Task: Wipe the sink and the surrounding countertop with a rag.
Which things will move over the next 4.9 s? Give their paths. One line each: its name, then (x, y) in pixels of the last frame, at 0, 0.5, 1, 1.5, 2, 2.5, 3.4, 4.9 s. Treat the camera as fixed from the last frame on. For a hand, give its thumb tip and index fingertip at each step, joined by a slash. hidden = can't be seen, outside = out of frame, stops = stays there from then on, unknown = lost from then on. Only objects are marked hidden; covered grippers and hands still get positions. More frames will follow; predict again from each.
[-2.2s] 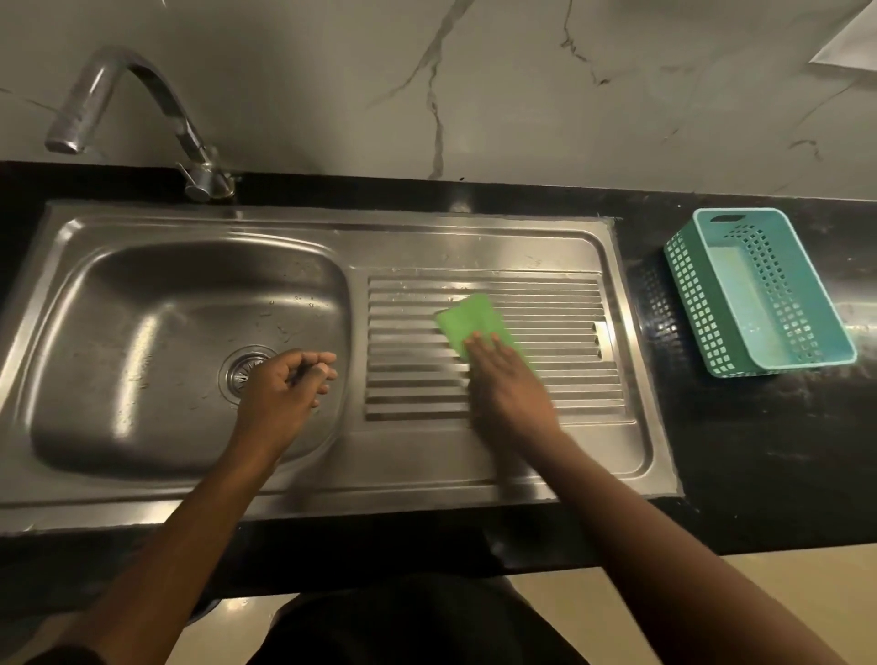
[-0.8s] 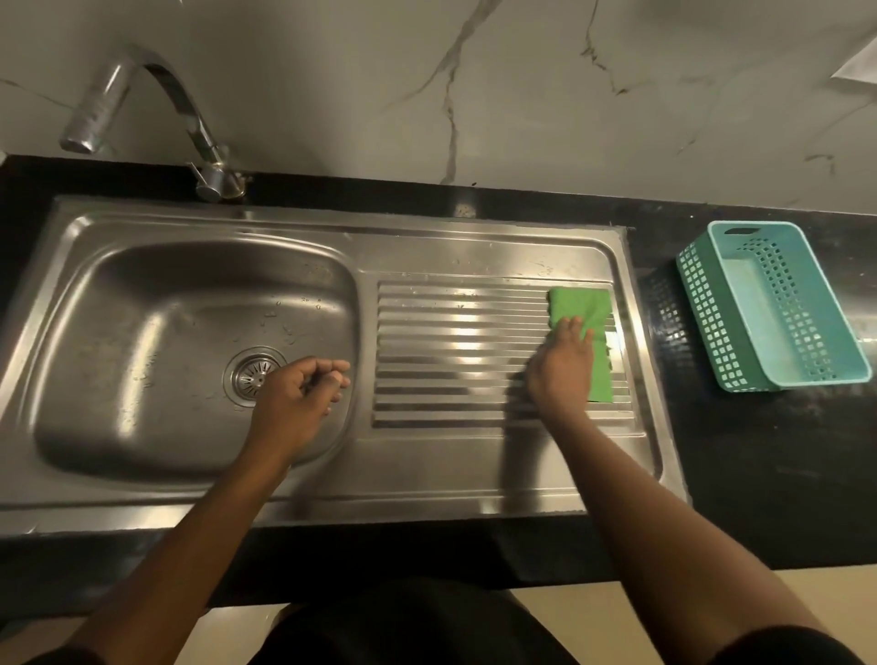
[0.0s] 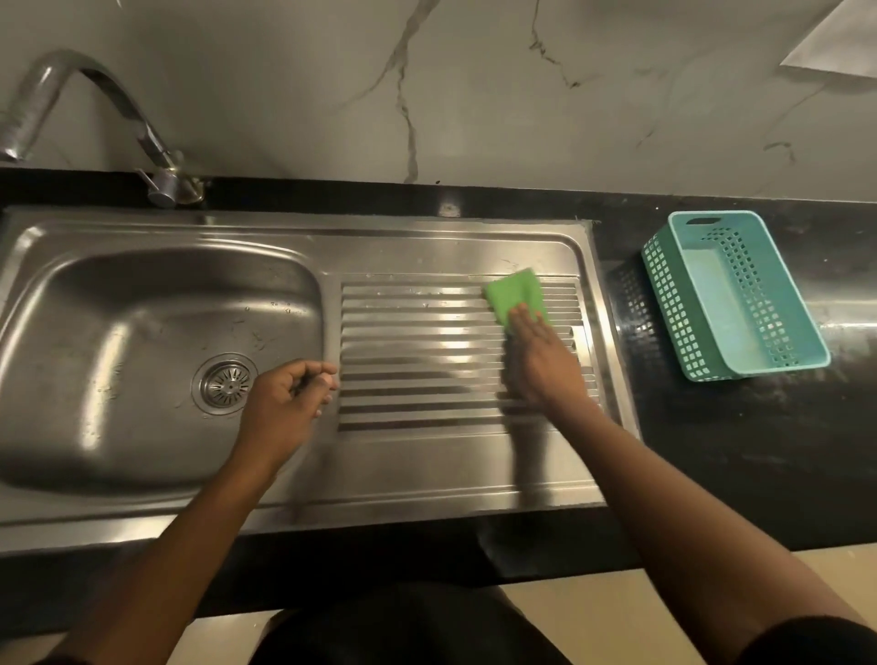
green rag: (521, 307) (436, 306) (418, 290) (559, 295) (392, 280) (522, 291) (369, 291) (432, 307)
left hand: (323, 377)/(337, 369) (303, 384)/(318, 375) (294, 384)/(306, 376) (288, 385)/(301, 375) (294, 379)/(306, 370) (324, 382)/(337, 374) (277, 386)/(289, 375) (304, 383)/(318, 373)
right hand: (516, 345)/(517, 313) (403, 342)/(412, 302) (408, 324)/(411, 297) (517, 291)/(549, 290) (381, 326)/(375, 292) (553, 296)/(552, 258) (348, 314)/(370, 279) (438, 337)/(438, 303)

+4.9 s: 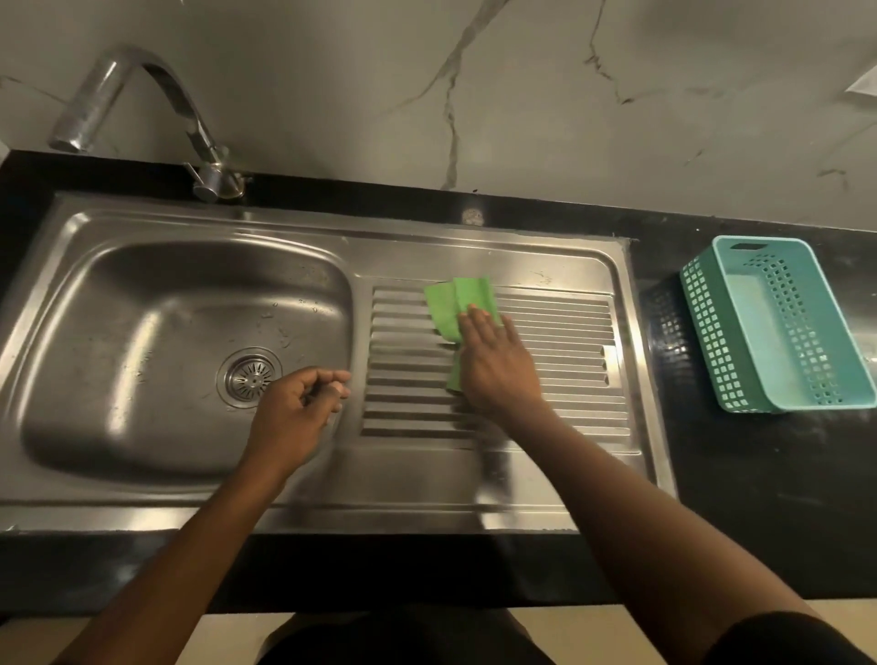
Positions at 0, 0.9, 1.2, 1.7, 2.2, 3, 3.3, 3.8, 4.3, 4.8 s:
green rag: (463, 317) (381, 367) (559, 360) (637, 225) (484, 241) (586, 259) (584, 232) (376, 228) (596, 253) (617, 322)
left hand: (333, 386)/(349, 377) (339, 383)/(354, 375) (358, 386)/(374, 378) (347, 398)/(361, 384) (330, 409)/(344, 396) (334, 400)/(349, 385) (341, 393)/(356, 384) (335, 391)/(349, 379) (364, 408)/(380, 395) (384, 419)/(402, 412)
right hand: (468, 348)/(469, 313) (396, 424)/(390, 374) (556, 400)/(568, 359) (631, 249)/(630, 239) (465, 277)/(483, 249) (598, 280)/(600, 289) (578, 250)/(586, 236) (381, 265)/(374, 232) (579, 288)/(586, 256) (618, 364)/(618, 333)

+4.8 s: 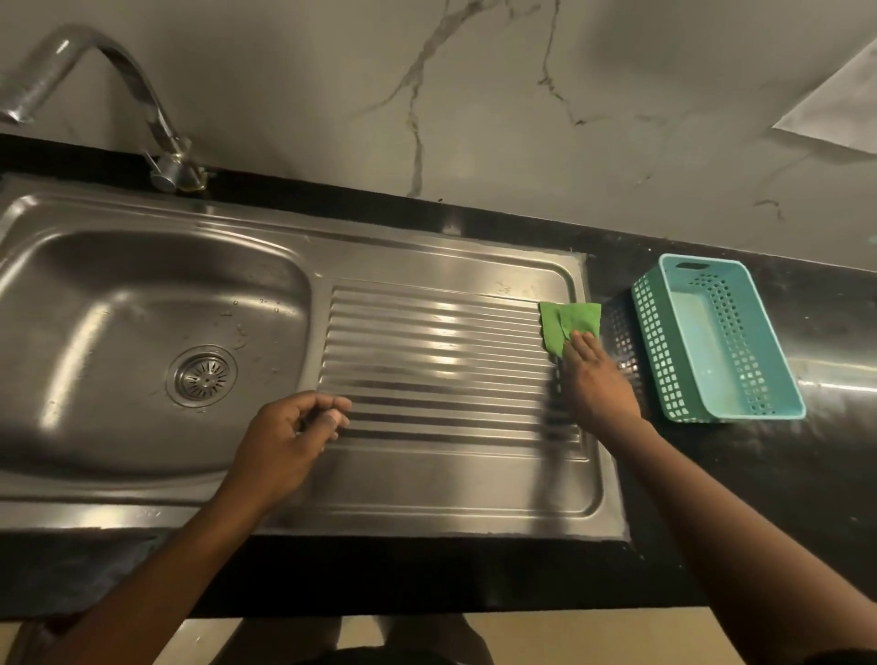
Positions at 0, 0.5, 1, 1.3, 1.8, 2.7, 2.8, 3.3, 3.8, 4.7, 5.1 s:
green rag: (570, 330) (579, 439) (428, 468) (386, 492) (503, 486) (294, 352) (303, 332) (407, 246) (299, 223) (421, 228) (244, 190)
left hand: (332, 415)/(350, 408) (300, 428)/(319, 419) (288, 456)/(307, 446) (281, 473)/(300, 465) (202, 483)/(221, 476) (118, 413)/(129, 402) (113, 398)/(135, 388) (106, 400)/(128, 386) (131, 372)/(146, 358) (100, 360)/(118, 347) (46, 360)/(58, 344)
right hand: (570, 371)/(571, 342) (575, 490)/(579, 455) (420, 533)/(426, 493) (414, 549)/(394, 502) (495, 538)/(477, 520) (306, 390)/(292, 356) (309, 369)/(297, 333) (429, 256)/(434, 245) (300, 244)/(307, 230) (420, 234)/(436, 235) (236, 229)/(240, 222)

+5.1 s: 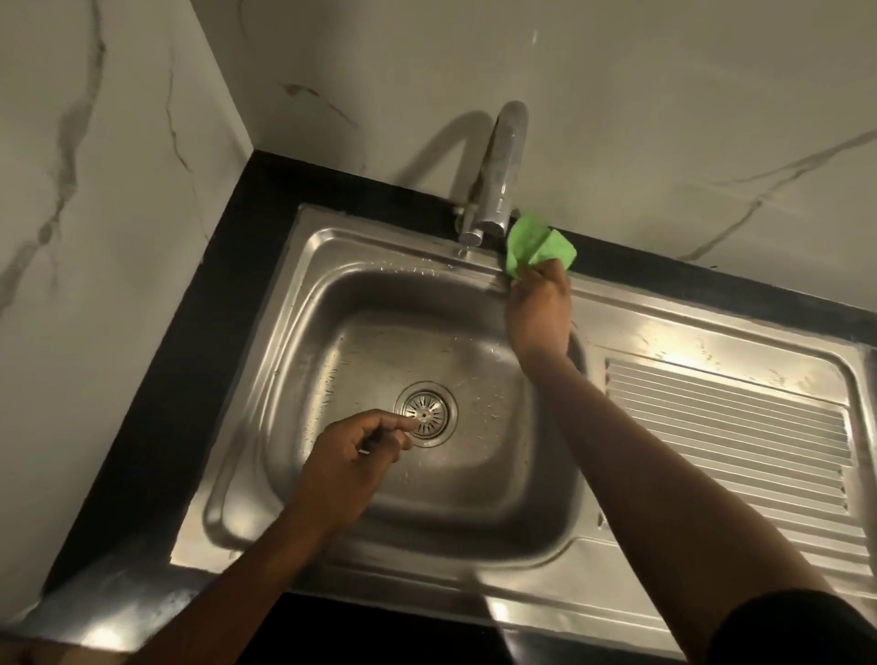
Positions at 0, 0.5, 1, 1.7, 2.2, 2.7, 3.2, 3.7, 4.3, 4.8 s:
green rag: (537, 248) (470, 250) (519, 264) (335, 234) (544, 267) (332, 204) (421, 214) (355, 193) (241, 352) (329, 239)
left hand: (395, 436)/(415, 426) (383, 430)/(403, 420) (362, 443)/(381, 432) (318, 425)/(335, 412) (317, 432)/(333, 418) (299, 425)/(315, 413) (305, 435)/(320, 422) (274, 433)/(297, 415) (281, 475)/(298, 461) (271, 484)/(289, 471)
right hand: (523, 290)/(520, 278) (469, 307)/(455, 266) (520, 307)/(511, 287) (370, 283)/(347, 258) (526, 322)/(527, 276) (324, 258)/(317, 220) (413, 249)/(417, 207) (324, 227)/(323, 191) (261, 386)/(222, 367) (343, 221)/(334, 205)

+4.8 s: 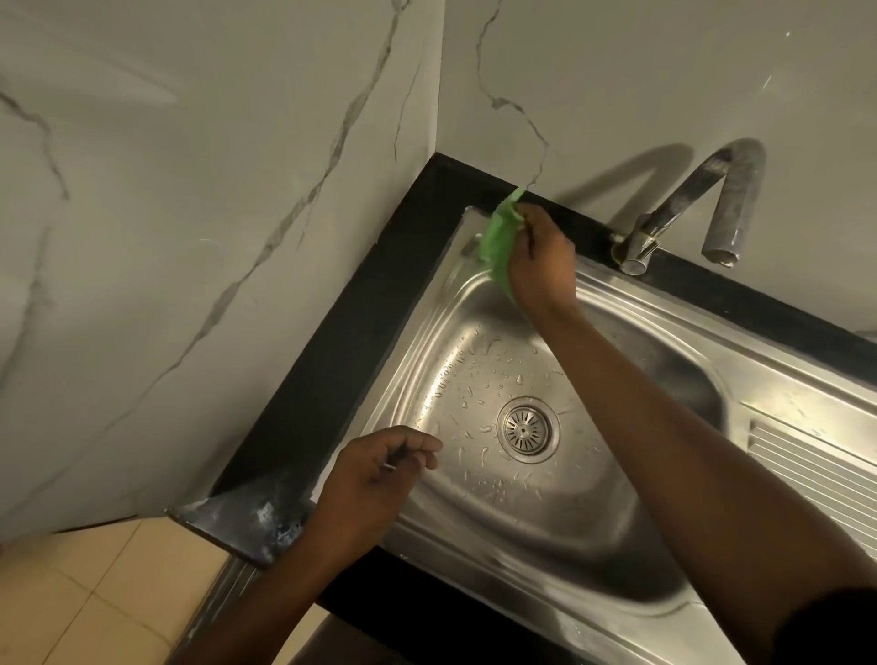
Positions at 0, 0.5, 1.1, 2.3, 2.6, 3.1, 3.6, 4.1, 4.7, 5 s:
green rag: (502, 241) (447, 303) (503, 256) (414, 415) (423, 274) (344, 418) (426, 551) outside (527, 611) (485, 583)
left hand: (416, 453)/(440, 445) (392, 455)/(414, 446) (389, 483)/(419, 476) (362, 530)/(403, 531) (372, 561)/(408, 557) (369, 628)/(414, 616) outside outside outside outside
right hand: (523, 227)/(514, 211) (453, 341)/(424, 309) (512, 265)/(486, 240) (449, 385)/(424, 381) (431, 279)/(419, 248) (370, 468)/(334, 440) (445, 623)/(410, 580) outside unknown

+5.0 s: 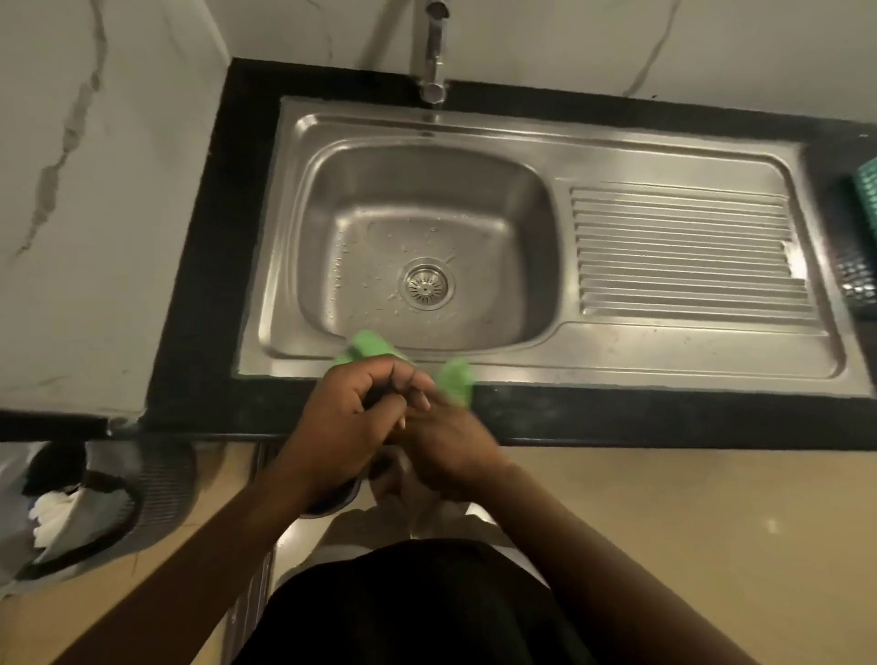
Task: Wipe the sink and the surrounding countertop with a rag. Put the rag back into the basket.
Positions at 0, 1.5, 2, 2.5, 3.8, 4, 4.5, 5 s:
green rag: (397, 362) (592, 390) (549, 389) (505, 388) (826, 479) (872, 481) outside outside
left hand: (392, 402)/(426, 390) (409, 445)/(445, 437) (380, 442)/(414, 429) (461, 430)/(501, 429) (810, 433)/(788, 407) (852, 432)/(860, 400) outside outside
right hand: (408, 440)/(380, 410) (554, 420)/(557, 378) unknown

